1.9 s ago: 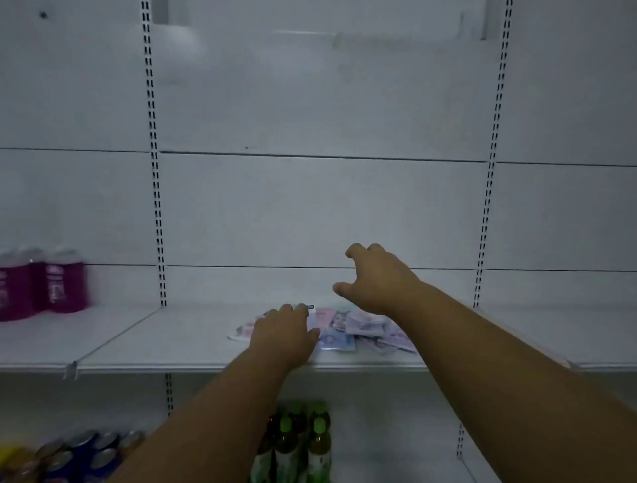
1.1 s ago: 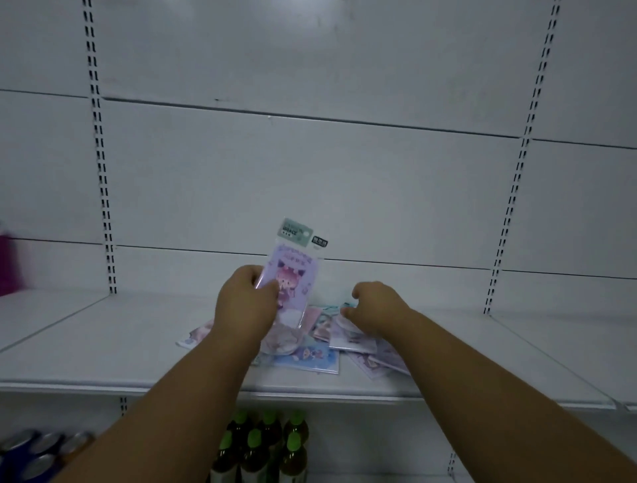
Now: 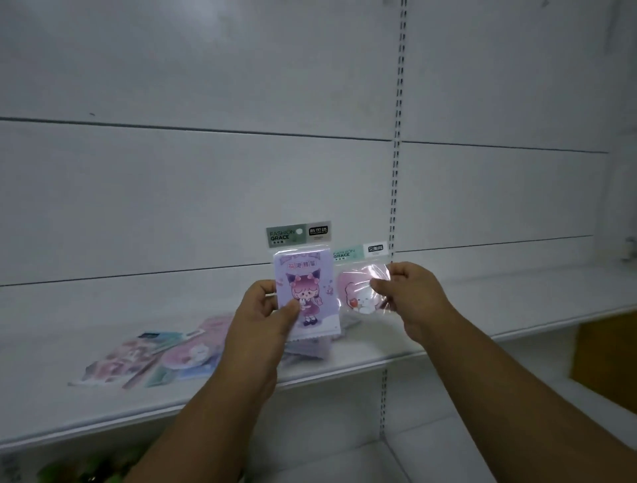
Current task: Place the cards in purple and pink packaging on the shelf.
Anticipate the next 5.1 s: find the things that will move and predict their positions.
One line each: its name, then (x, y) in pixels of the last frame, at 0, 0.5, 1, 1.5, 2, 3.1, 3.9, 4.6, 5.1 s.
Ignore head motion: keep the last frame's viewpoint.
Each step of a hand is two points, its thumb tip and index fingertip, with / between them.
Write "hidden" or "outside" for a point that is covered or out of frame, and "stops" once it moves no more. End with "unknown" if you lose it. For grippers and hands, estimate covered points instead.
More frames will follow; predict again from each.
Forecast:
purple cat-girl card pack: (304, 284) (481, 277) (454, 291) (461, 302) (455, 297) stops
pink heart-shaped card pack: (362, 284) (541, 273) (520, 257) (525, 259) (534, 282) hidden hidden hidden hidden
purple cat-girl card pack: hidden hidden hidden hidden hidden (313, 318) (257, 307) (119, 316) (210, 293)
pink heart-shaped card pack: (189, 355) (189, 355) (189, 355) (189, 355) (189, 355) (189, 355) (186, 349) (183, 344) (273, 293)
left hand: (296, 302)/(294, 292) (493, 291)/(492, 282) (463, 295)/(457, 295) (470, 288)/(458, 293) (500, 279)/(502, 283) (343, 330)/(331, 336) (246, 314)/(237, 310) (109, 339)/(104, 327) (204, 315)/(197, 306)
right hand: (372, 287)/(376, 278) (545, 276)/(546, 267) (522, 259)/(522, 253) (524, 259)/(520, 255) (536, 282)/(549, 279) (388, 284)/(378, 263) (299, 291)/(297, 279) (173, 359)/(199, 337) (284, 295)/(286, 282)

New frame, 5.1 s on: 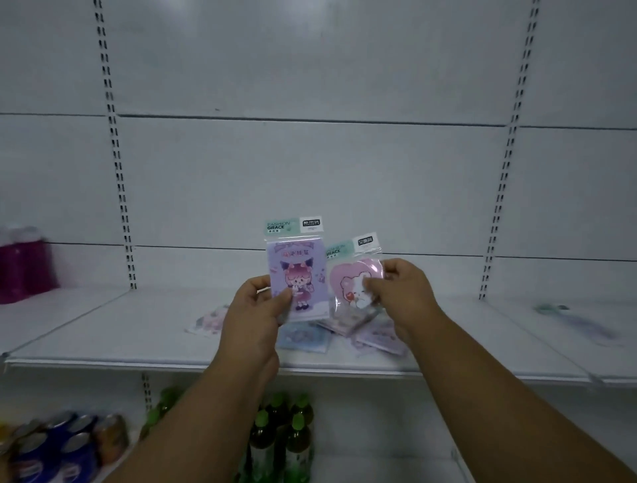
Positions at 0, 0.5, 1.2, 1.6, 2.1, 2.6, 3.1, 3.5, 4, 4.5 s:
purple cat-girl card pack: (298, 272) (583, 292) (591, 323) (584, 328) stops
pink heart-shaped card pack: (354, 282) outside outside outside outside outside stops
purple cartoon-girl card pack: (383, 337) (383, 337) (383, 337) (383, 337) (383, 337) (383, 337) (383, 337) (383, 337) (380, 311) (305, 259)
pink card pack with teal header: (349, 311) (349, 311) (349, 311) (349, 311) (349, 311) (349, 311) (349, 311) (349, 311) (339, 313) (329, 316)
left hand: (290, 292)/(286, 283) (581, 314)/(570, 303) (598, 325)/(585, 326) (605, 268)/(607, 290) outside outside/(634, 298) (534, 325)/(514, 319) (416, 335)/(396, 329) (382, 321)/(364, 311) (311, 279)/(314, 273)
right hand: (365, 285)/(369, 272) outside outside outside outside outside (568, 280)/(555, 251) (444, 297)/(436, 270) (412, 281)/(407, 268) (343, 302)/(355, 303)

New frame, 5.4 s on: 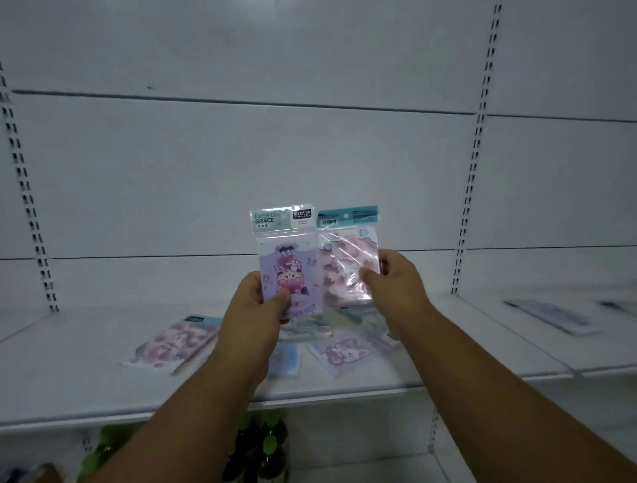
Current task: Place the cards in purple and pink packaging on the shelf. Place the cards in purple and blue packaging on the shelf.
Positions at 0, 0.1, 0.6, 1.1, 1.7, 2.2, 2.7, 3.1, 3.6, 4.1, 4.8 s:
purple cartoon-girl card pack: (289, 267) (323, 265) (569, 284) (556, 304) (553, 315) stops
pink card pack with teal header: (349, 257) (390, 257) outside outside (633, 271) outside outside hidden hidden hidden hidden
purple rabbit card pack: (344, 352) (344, 352) (344, 352) (344, 352) hidden hidden hidden hidden hidden (364, 339) (322, 284)
blue-grey unicorn card pack: (390, 315) (390, 315) (390, 315) (390, 315) (390, 315) (390, 315) (390, 315) (390, 315) (390, 315) (390, 315) (368, 314)
left hand: (282, 288)/(287, 279) (320, 284)/(324, 277) (582, 302)/(588, 301) (583, 305)/(557, 314) (603, 252)/(609, 262) outside outside outside/(634, 273) (494, 342)/(464, 334) (368, 342)/(345, 326) (316, 276)/(319, 275)
right hand: (364, 267)/(361, 264) (406, 269)/(404, 265) outside outside outside outside outside outside (524, 275)/(500, 242) (378, 271)/(371, 252) (378, 318)/(391, 311)

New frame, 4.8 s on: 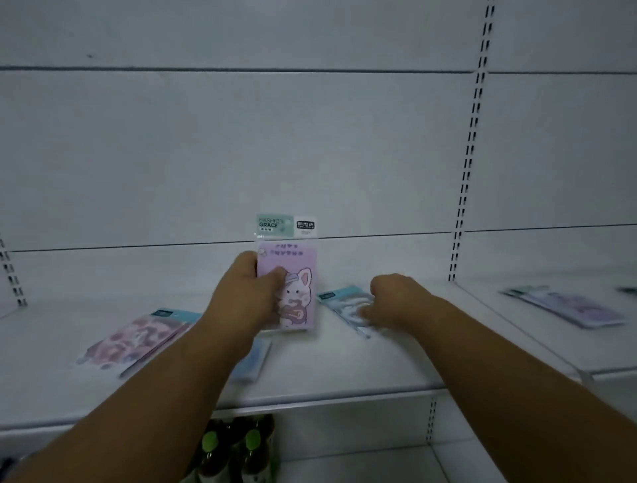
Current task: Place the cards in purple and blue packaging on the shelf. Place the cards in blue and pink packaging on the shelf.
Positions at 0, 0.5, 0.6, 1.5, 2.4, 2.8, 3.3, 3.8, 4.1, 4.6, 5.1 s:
purple rabbit card pack: (288, 275) (298, 268) (307, 267) (586, 274) (594, 305) stops
blue-grey unicorn card pack: (348, 307) (359, 307) (366, 293) outside outside outside outside outside stops
left hand: (279, 267)/(283, 266) (287, 265)/(291, 257) (296, 265)/(300, 256) (590, 270)/(574, 276) outside outside outside outside/(619, 251) (515, 331)/(480, 308) (307, 326)/(283, 319) (295, 317)/(264, 306)
right hand: (358, 311)/(374, 303) (363, 309)/(376, 299) (376, 294)/(382, 292) outside outside outside outside outside (571, 267)/(548, 231) (357, 276)/(351, 248) (332, 268)/(336, 251)

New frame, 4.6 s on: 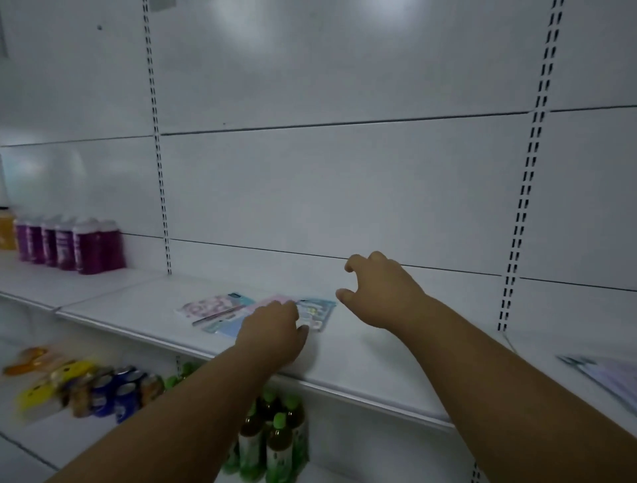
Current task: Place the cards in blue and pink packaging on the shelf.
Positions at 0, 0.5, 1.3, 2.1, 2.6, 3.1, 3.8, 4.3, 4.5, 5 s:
blue-grey unicorn card pack: (316, 313) (318, 311) (199, 237) (189, 240) (430, 289) (541, 295) outside outside outside outside
small pink cartoon card pack: (276, 301) (276, 301) (262, 305) (284, 256) (568, 327) outside outside stops
left hand: (307, 323)/(295, 314) (315, 320)/(297, 307) (189, 243)/(188, 241) (183, 248)/(184, 246) (415, 302)/(413, 294) (523, 307)/(516, 300) outside outside outside outside
right hand: (338, 288)/(347, 266) (337, 282)/(350, 270) (253, 293)/(271, 291) (275, 269)/(269, 261) (581, 351)/(573, 334) outside outside outside outside outside

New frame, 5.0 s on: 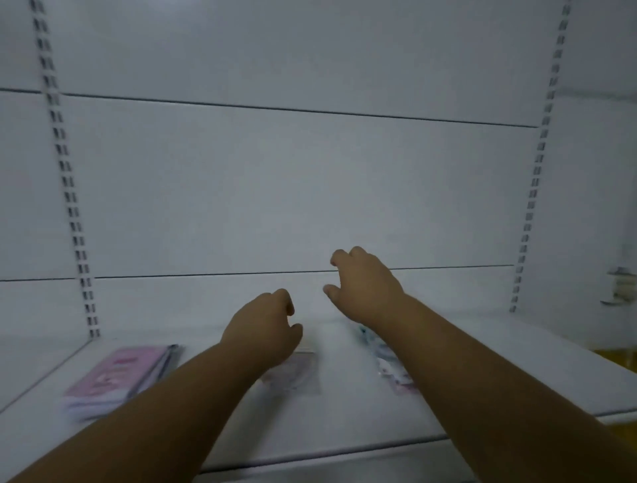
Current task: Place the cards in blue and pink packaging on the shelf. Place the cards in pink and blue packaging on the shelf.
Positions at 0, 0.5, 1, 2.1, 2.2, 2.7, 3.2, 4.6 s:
pink unicorn card pack with teal header: outside outside outside outside outside outside outside (389, 326)
small blue cartoon card pack: outside outside outside outside outside outside (15, 363) (126, 366)
left hand: (300, 320)/(289, 310) outside outside outside outside outside outside (378, 345)/(368, 336)
right hand: (324, 283)/(335, 262) outside outside outside outside outside (5, 353)/(12, 355) (394, 299)/(411, 299)

